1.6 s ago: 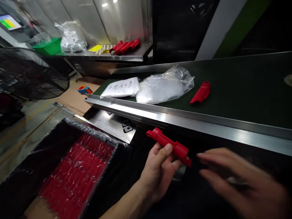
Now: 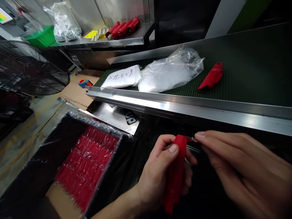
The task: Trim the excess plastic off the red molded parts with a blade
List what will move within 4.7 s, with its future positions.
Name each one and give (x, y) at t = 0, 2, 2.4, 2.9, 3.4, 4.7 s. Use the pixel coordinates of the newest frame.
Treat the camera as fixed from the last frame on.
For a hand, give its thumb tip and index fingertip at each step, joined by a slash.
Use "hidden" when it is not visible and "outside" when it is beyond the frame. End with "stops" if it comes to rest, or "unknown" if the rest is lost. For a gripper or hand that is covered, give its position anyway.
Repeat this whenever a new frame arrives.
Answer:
red molded plastic part: (175, 172) (167, 150) (178, 155) (188, 171) (177, 175) (171, 196)
trimming knife with pale handle: (197, 140) (202, 150) (209, 146) (233, 126) (206, 152) (231, 164)
left hand: (174, 144)/(180, 146) (184, 138)/(172, 130) (202, 164)/(186, 148) (206, 188)/(194, 164) (186, 166)/(197, 158) (173, 154)/(206, 202)
right hand: (213, 153)/(196, 140) (221, 163)/(211, 152) (221, 162)/(210, 146) (237, 152)/(235, 134) (222, 167)/(209, 153) (205, 180)/(204, 158)

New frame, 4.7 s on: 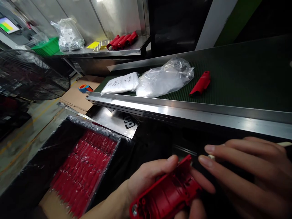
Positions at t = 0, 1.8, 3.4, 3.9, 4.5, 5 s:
red molded plastic part: (165, 193) (164, 138) (245, 88) stops
red molded plastic part: (201, 83) (201, 83) (214, 70) (232, 153) (172, 152) (164, 170)
trimming knife with pale handle: (213, 158) hidden hidden hidden (217, 173) (184, 142)
left hand: (166, 153)/(193, 194) (151, 115)/(170, 111) (209, 81)/(204, 72) (209, 165)/(265, 158) (179, 134)/(175, 126) (166, 145)/(182, 150)

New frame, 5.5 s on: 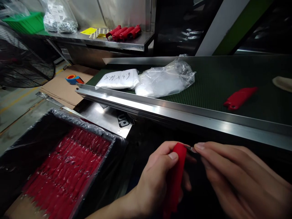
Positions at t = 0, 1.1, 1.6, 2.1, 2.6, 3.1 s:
red molded plastic part: (175, 178) (169, 143) (180, 161) (190, 169) (189, 169) (204, 170)
trimming knife with pale handle: (193, 149) (190, 181) (209, 150) (218, 142) (213, 157) (214, 144)
left hand: (174, 150)/(186, 154) (168, 117)/(179, 115) (206, 167)/(189, 157) (219, 182)/(200, 168) (208, 174)/(205, 160) (229, 207)/(218, 181)
right hand: (210, 166)/(196, 150) (212, 195)/(192, 187) (211, 182)/(208, 163) (229, 159)/(223, 142) (222, 173)/(219, 159) (229, 163)/(227, 148)

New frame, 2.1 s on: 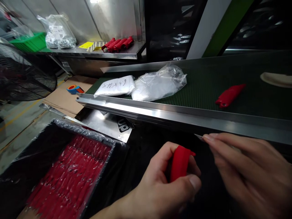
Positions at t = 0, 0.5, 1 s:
red molded plastic part: (181, 167) (179, 167) (192, 166)
trimming knife with pale handle: (205, 140) (201, 155) (202, 142)
left hand: (204, 176)/(191, 166) (194, 170)/(193, 157) (211, 198)/(205, 176)
right hand: (218, 155)/(208, 139) (212, 169)/(203, 155) (219, 160)/(211, 145)

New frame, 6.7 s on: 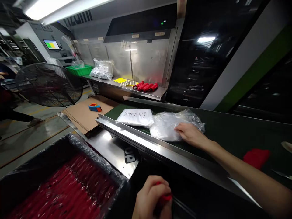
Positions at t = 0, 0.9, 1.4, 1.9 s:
red molded plastic part: (163, 195) (166, 192) outside outside
small clear plastic bag: hidden (192, 218) outside outside
left hand: (165, 201)/(172, 195) (179, 194)/(172, 187) outside/(197, 194) (189, 198)/(187, 200)
right hand: (173, 131)/(175, 132) (200, 212)/(196, 198) outside outside

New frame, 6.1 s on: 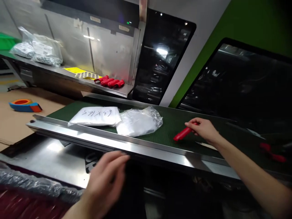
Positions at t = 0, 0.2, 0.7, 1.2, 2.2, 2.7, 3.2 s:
red molded plastic part: (183, 133) (173, 135) (131, 211) (135, 206) (148, 217) (168, 209) hidden
left hand: (115, 169)/(125, 158) (169, 156)/(168, 131) (142, 217)/(136, 195) (146, 211)/(139, 192) (166, 204)/(154, 194) (161, 213)/(160, 181) (156, 194)/(151, 197)
right hand: (185, 123)/(187, 126) (178, 134)/(180, 134) (138, 127)/(139, 126) (142, 125)/(144, 126) (163, 212)/outside (174, 204)/(169, 200) unknown

